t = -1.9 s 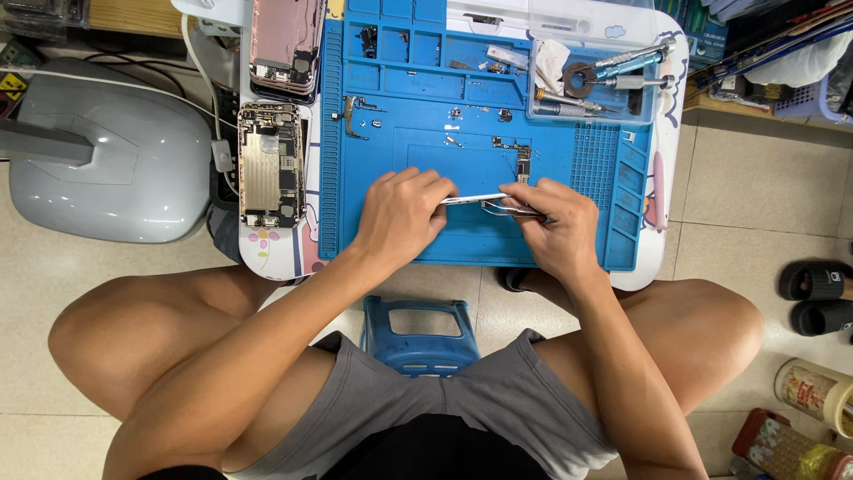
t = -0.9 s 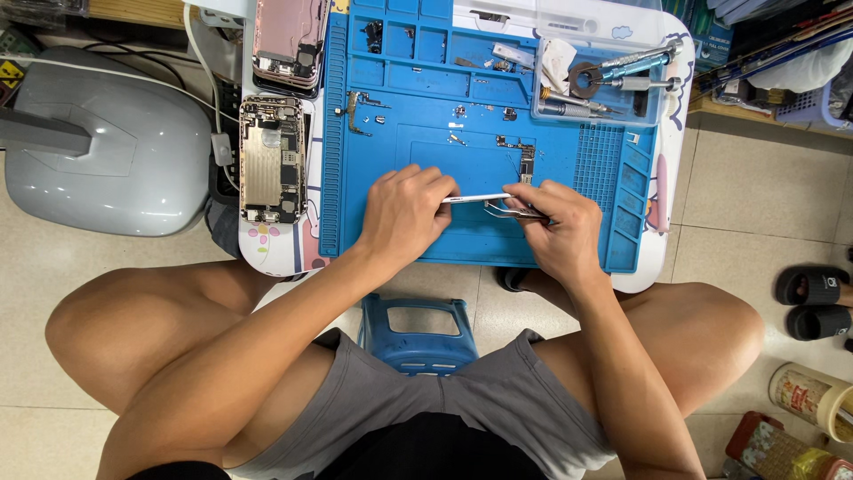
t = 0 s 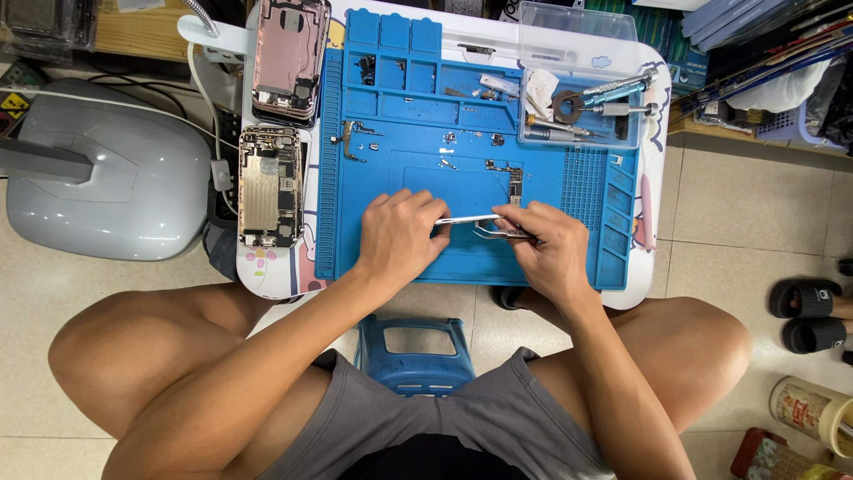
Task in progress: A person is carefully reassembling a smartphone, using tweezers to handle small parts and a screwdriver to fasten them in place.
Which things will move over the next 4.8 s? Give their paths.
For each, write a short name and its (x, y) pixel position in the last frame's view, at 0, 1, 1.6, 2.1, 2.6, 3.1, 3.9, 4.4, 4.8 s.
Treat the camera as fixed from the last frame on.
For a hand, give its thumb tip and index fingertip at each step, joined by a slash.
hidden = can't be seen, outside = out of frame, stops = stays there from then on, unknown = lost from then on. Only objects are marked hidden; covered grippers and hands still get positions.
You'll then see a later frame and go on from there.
curved metal tweezers: (510, 233) (541, 202) (606, 192) (591, 168) (543, 121) (536, 120) (536, 121) (564, 141) (544, 191)
left hand: (442, 224)/(442, 221) (444, 222)/(441, 217) (446, 224)/(440, 217) (445, 224)/(441, 217) (458, 228)/(446, 214) (472, 237)/(448, 214) (452, 202)/(450, 217) (453, 196)/(463, 193) (465, 198)/(469, 184)
right hand: (501, 216)/(493, 213) (555, 202)/(536, 186) (587, 182)/(589, 178) (576, 162)/(577, 162) (526, 115)/(531, 117) (521, 111)/(522, 117) (516, 114)/(518, 122) (539, 128)/(533, 133) (529, 185)/(523, 189)

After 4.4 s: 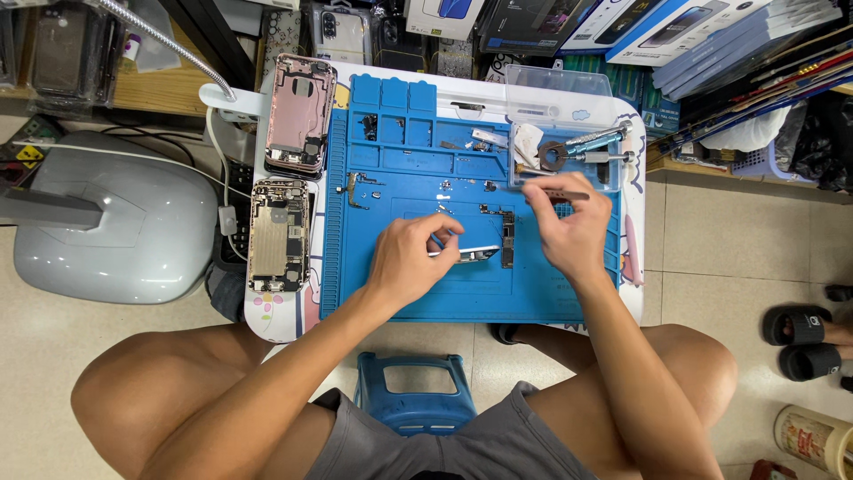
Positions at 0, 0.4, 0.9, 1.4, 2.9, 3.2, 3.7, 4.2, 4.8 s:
curved metal tweezers: (552, 192) (536, 237) (522, 243) (531, 247) (521, 260) (522, 250) (520, 249) (561, 253) (508, 302)
left hand: (451, 242)/(461, 239) (463, 244)/(467, 232) (460, 245)/(471, 246) (458, 243)/(469, 245) (459, 245)/(468, 241) (459, 243)/(464, 230) (459, 244)/(468, 235) (459, 240)/(467, 236) (441, 272)/(453, 263)
right hand: (529, 180)/(523, 185) (522, 231)/(516, 236) (506, 241)/(499, 245) (514, 246)/(508, 241) (497, 253)/(492, 258) (504, 246)/(499, 246) (502, 247)/(499, 245) (539, 242)/(536, 241) (495, 290)/(492, 291)

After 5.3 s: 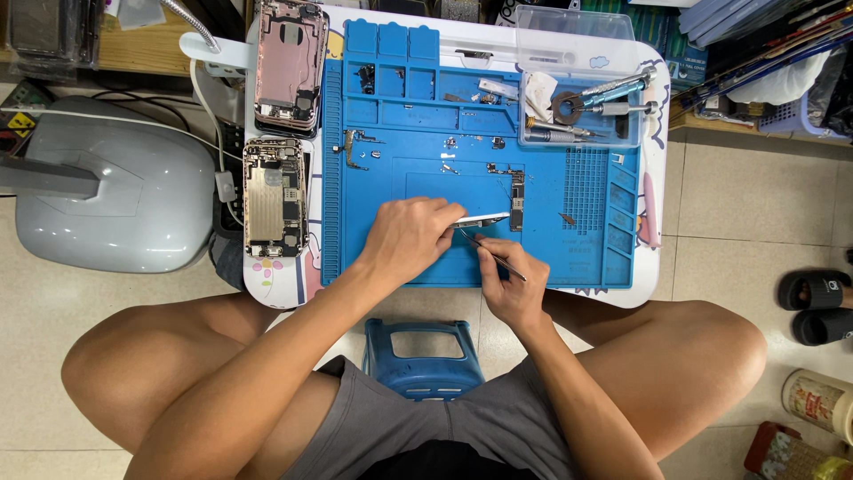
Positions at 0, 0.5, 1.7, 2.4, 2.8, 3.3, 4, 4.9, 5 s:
curved metal tweezers: (494, 257) (492, 256) (493, 257) (492, 256) (492, 254) (492, 255) (600, 227) stops
right hand: (482, 243)/(482, 244) (475, 243)/(475, 244) (476, 242)/(477, 243) (477, 244)/(477, 243) (478, 244)/(478, 243) (477, 243)/(478, 243) (593, 217)/(595, 203) (652, 145)/(646, 142) (671, 112)/(664, 108)

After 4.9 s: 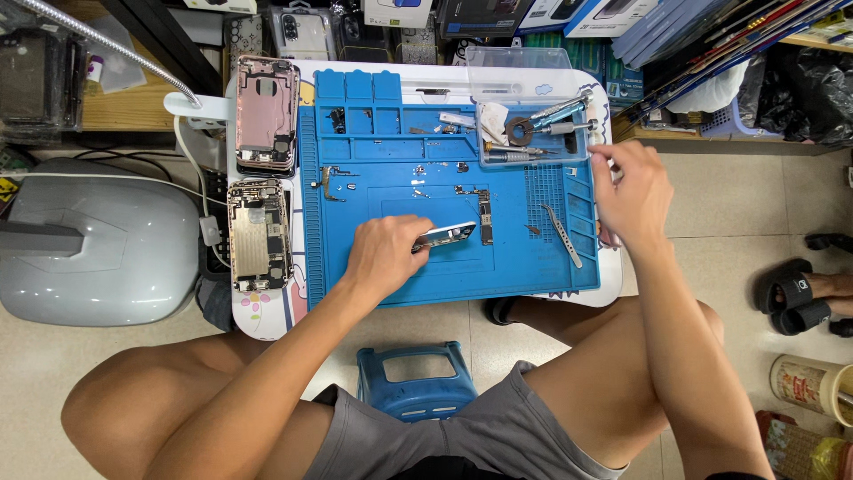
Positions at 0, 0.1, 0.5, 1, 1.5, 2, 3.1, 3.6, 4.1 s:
blue precision screwdriver: (557, 116) (557, 116) (557, 116) (557, 116) (557, 116) (557, 116) (555, 115) (614, 159) (549, 245)
right hand: (596, 155)/(591, 153) (609, 126)/(603, 123) (583, 103)/(587, 108) (581, 105)/(587, 105) (588, 111)/(596, 124) (590, 100)/(595, 108) (567, 120)/(567, 111) (634, 140)/(634, 145) (542, 236)/(548, 242)

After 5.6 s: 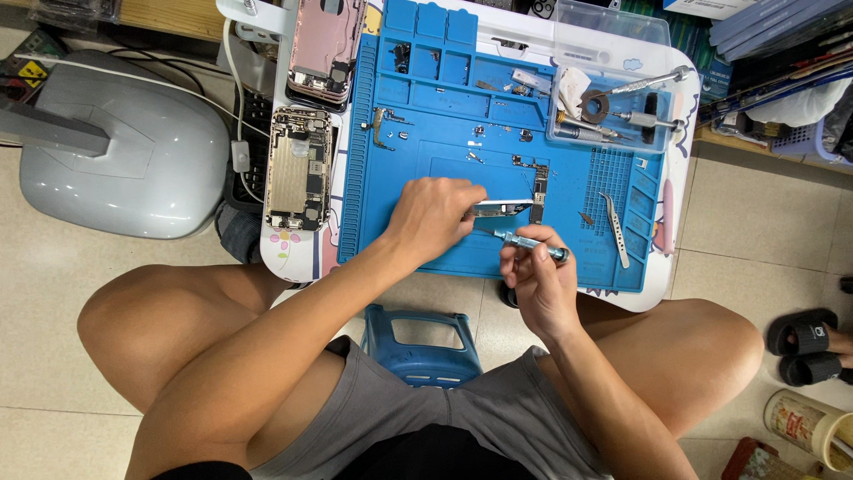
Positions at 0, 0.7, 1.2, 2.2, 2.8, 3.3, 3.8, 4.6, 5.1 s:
blue precision screwdriver: (524, 241) (521, 197) (507, 201) (504, 202) (494, 200) hidden hidden hidden hidden
right hand: (539, 245)/(520, 233) (519, 189)/(526, 185) (499, 195)/(504, 196) (496, 195)/(502, 199) (491, 192)/(495, 194) (484, 176)/(482, 177) stops

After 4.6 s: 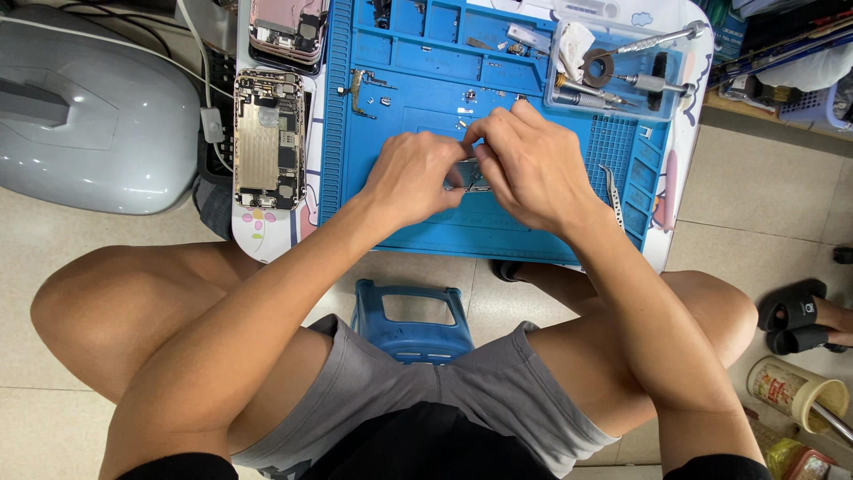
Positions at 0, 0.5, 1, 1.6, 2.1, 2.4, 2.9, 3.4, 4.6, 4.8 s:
blue precision screwdriver: hidden hidden hidden hidden hidden hidden hidden hidden (670, 99) (703, 71)
left hand: (455, 183)/(450, 181) (453, 182)/(453, 179) (453, 183)/(446, 183) (451, 181)/(443, 184) (447, 180)/(439, 185) (449, 179)/(443, 186) (445, 175)/(439, 183) (441, 175)/(439, 185) (454, 182)/(467, 168) (454, 184)/(468, 165)
right hand: (481, 142)/(474, 144) (480, 145)/(478, 145) (478, 147)/(477, 143) (481, 152)/(474, 143) (476, 154)/(473, 146) (481, 150)/(474, 144) (476, 153)/(472, 150) (476, 160)/(478, 157) (690, 99)/(699, 74) (719, 79)/(719, 63)

